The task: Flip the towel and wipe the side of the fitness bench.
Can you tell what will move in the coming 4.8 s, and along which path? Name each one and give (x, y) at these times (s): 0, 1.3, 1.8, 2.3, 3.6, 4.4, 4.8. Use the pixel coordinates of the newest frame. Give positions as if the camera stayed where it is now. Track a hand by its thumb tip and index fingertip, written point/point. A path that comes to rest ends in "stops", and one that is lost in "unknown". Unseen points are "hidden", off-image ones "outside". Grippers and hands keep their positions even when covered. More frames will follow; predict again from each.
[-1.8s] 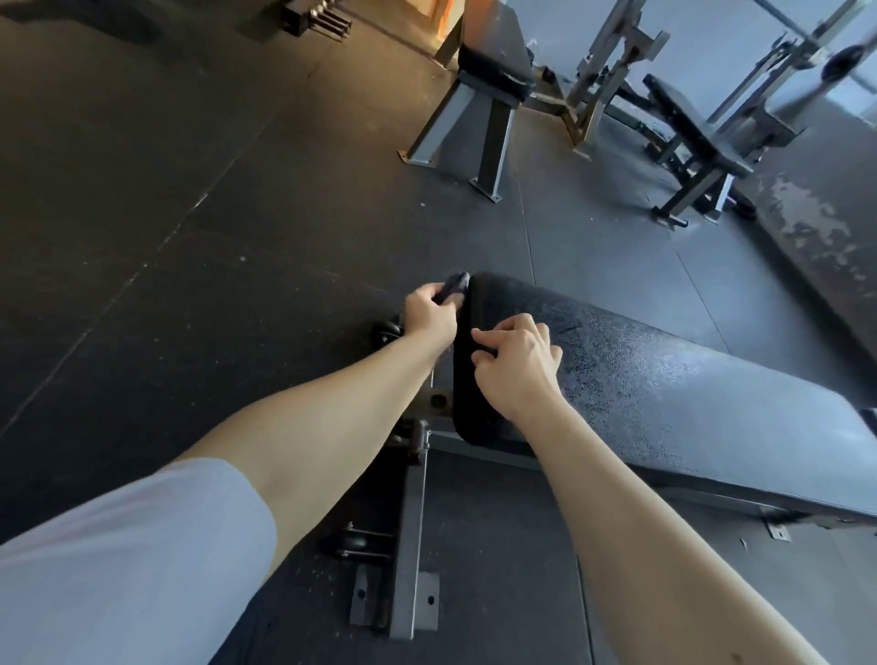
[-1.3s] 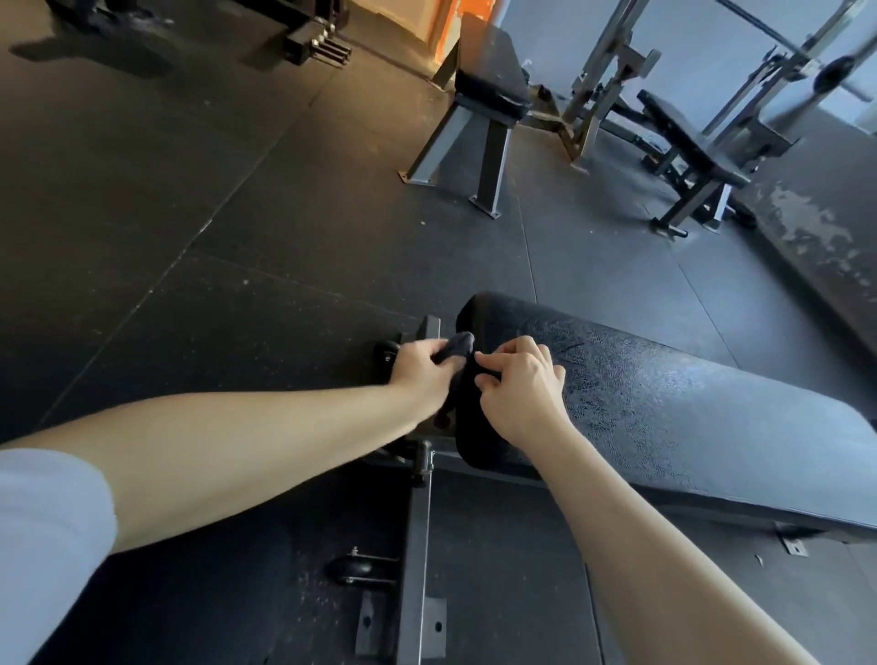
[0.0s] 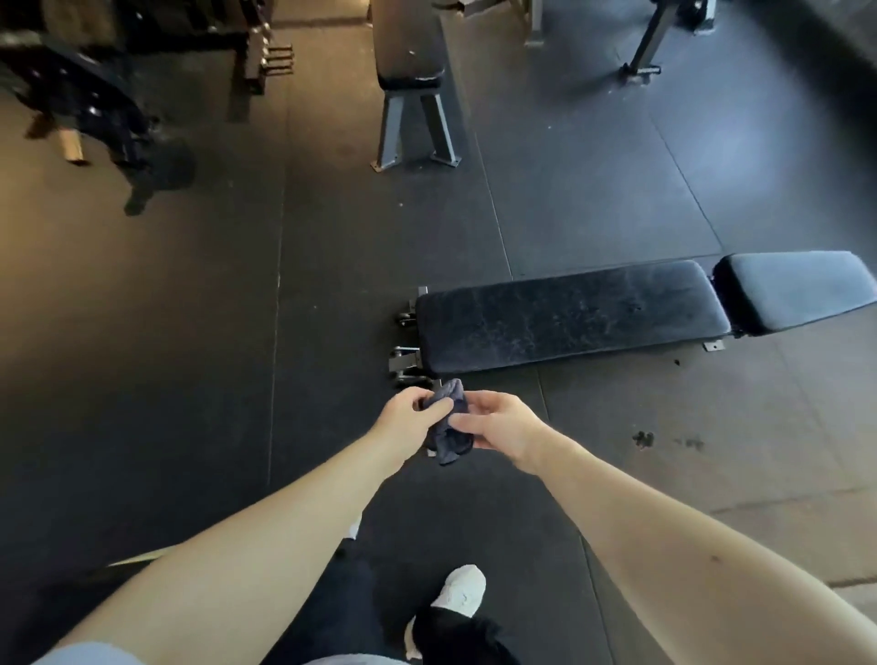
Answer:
dark gray towel: (448, 420) (221, 156) (252, 55) outside (532, 109) (475, 158) (451, 253)
left hand: (456, 402)/(443, 405) (209, 124)/(209, 133) (237, 44)/(233, 45) outside (543, 108)/(552, 119) (485, 154)/(481, 152) (461, 251)/(457, 258)
right hand: (449, 425)/(449, 405) (235, 157)/(243, 155) (262, 51)/(258, 41) outside (536, 109)/(532, 118) (470, 160)/(467, 170) (447, 250)/(442, 255)

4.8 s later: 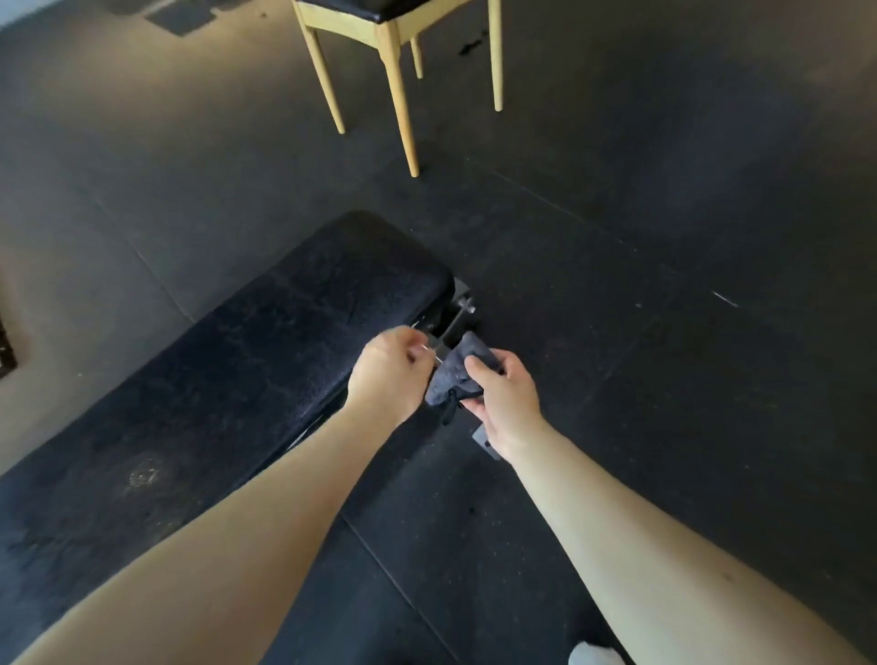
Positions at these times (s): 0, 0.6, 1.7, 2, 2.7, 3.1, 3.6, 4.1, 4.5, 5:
dark gray towel: (459, 370) (449, 312) (453, 305) (418, 344) (430, 329) (429, 333) (412, 350) (398, 365) (406, 360) (426, 339)
left hand: (425, 352)/(425, 344) (391, 329)/(388, 317) (388, 332)/(382, 322) (372, 350)/(365, 342) (362, 357)/(362, 339) stops
right hand: (466, 361)/(471, 354) (451, 299)/(456, 289) (455, 291)/(462, 283) (424, 329)/(427, 323) (423, 327)/(424, 319) (419, 335)/(422, 325) (404, 355)/(403, 344) (390, 372)/(387, 365) (398, 365)/(396, 355) (421, 336)/(422, 325)

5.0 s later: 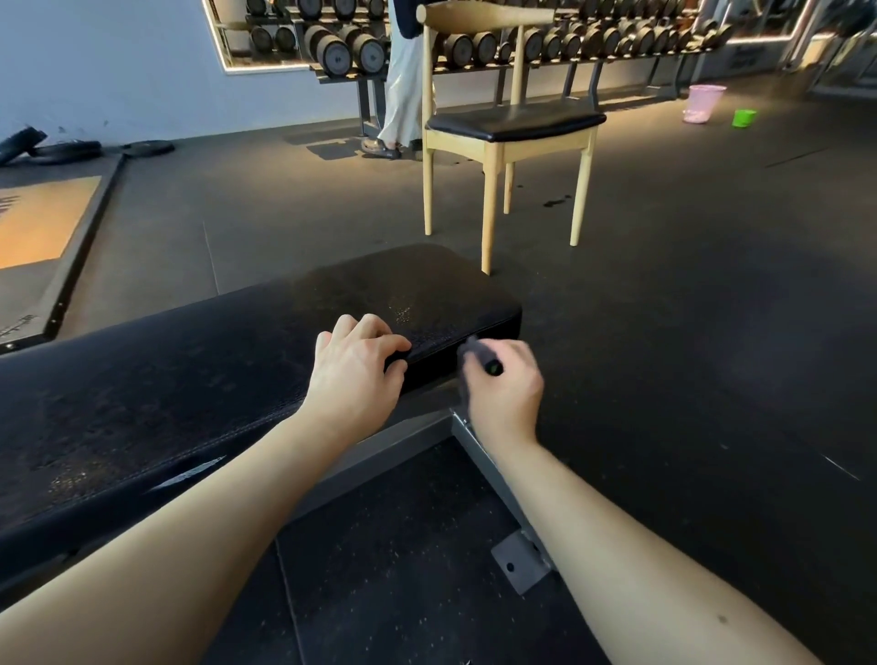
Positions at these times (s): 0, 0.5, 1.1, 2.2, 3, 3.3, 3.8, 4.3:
dark gray towel: (478, 359) (411, 407) (402, 407) (389, 403) (408, 380) (420, 375) (387, 399) (382, 398)
left hand: (400, 354)/(406, 340) (383, 377)/(397, 352) (394, 389)/(396, 386) (337, 371)/(342, 356) (315, 380)/(320, 374) (309, 387)/(315, 378) (285, 394)/(291, 388) (273, 399)/(274, 394)
right hand: (474, 353)/(478, 342) (423, 393)/(420, 375) (426, 390)/(417, 375) (394, 380)/(406, 379) (413, 367)/(422, 363) (432, 351)/(438, 354) (398, 375)/(406, 379) (391, 374)/(396, 377)

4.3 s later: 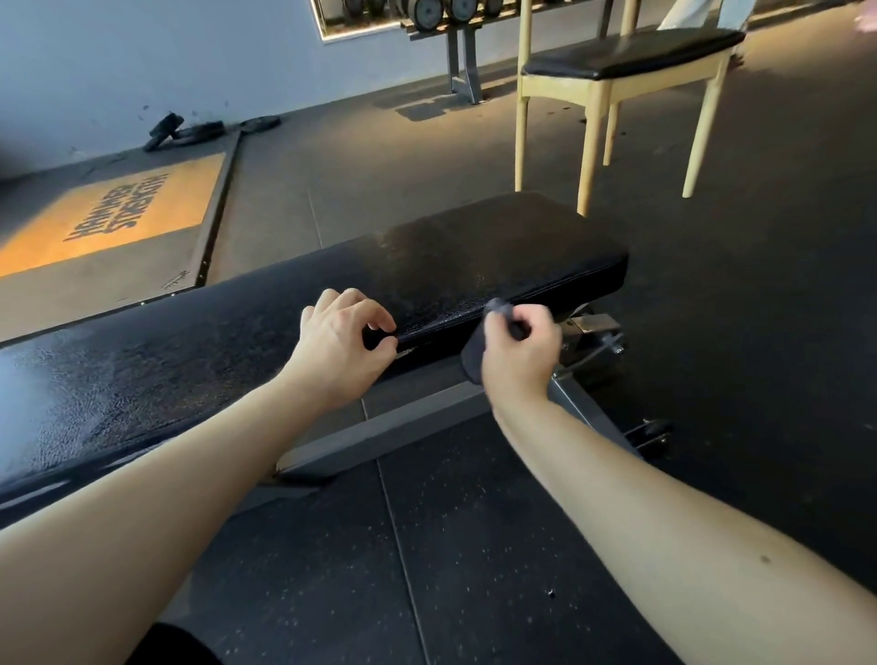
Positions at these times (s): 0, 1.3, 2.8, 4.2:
dark gray towel: (484, 336) (462, 354) (408, 496) (412, 370)
left hand: (390, 330)/(390, 326) (388, 331)/(396, 324) (385, 480)/(362, 483) (330, 370)/(335, 344)
right hand: (493, 314)/(498, 317) (478, 320)/(482, 324) (422, 484)/(422, 466) (428, 355)/(448, 339)

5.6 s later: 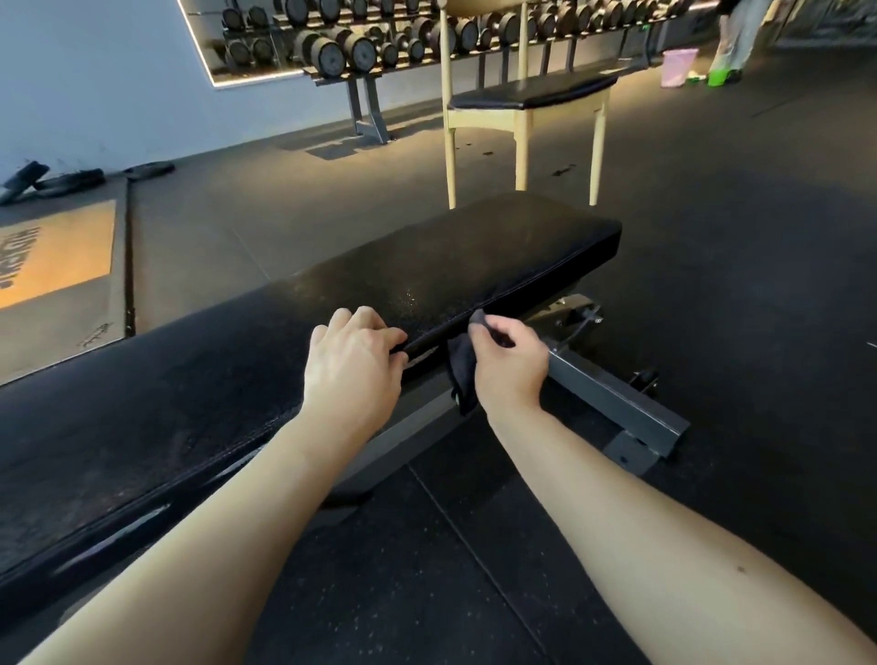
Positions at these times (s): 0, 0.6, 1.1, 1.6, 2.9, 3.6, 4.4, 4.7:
dark gray towel: (463, 361) (497, 331) (503, 321) (507, 280) (412, 400) (432, 382) (430, 385) (400, 399)
left hand: (400, 339)/(402, 327) (394, 335)/(397, 324) (396, 336)/(400, 325) (398, 341)/(400, 334) (370, 351)/(378, 351) (347, 360)/(358, 362) stops
right hand: (475, 321)/(479, 317) (509, 296)/(511, 299) (517, 300)/(524, 293) (509, 286)/(507, 278) (427, 359)/(428, 351) (448, 351)/(449, 342) (444, 346)/(444, 340) (413, 369)/(418, 360)

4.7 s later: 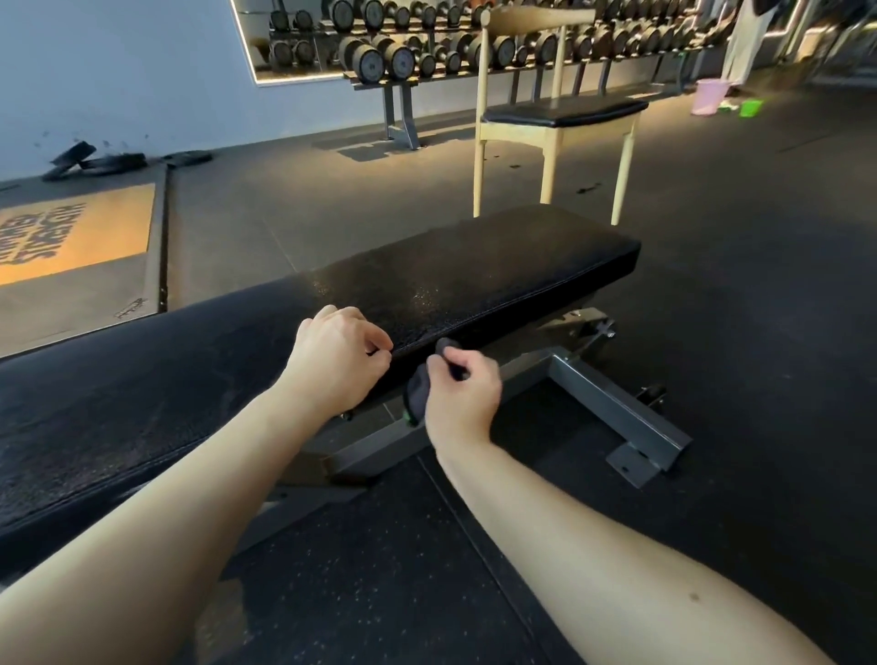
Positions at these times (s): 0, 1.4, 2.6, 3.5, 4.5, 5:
dark gray towel: (423, 383) (434, 367) (324, 476) (407, 517) (370, 418) (345, 406)
left hand: (385, 343)/(395, 348) (322, 372)/(327, 381) (310, 460)/(313, 419) (392, 509)/(381, 513) (311, 465)/(323, 434) (231, 401)/(241, 395)
right hand: (438, 356)/(443, 348) (437, 337)/(448, 334) (332, 460)/(328, 426) (426, 509)/(422, 495) (381, 403)/(408, 388) (349, 389)/(367, 377)

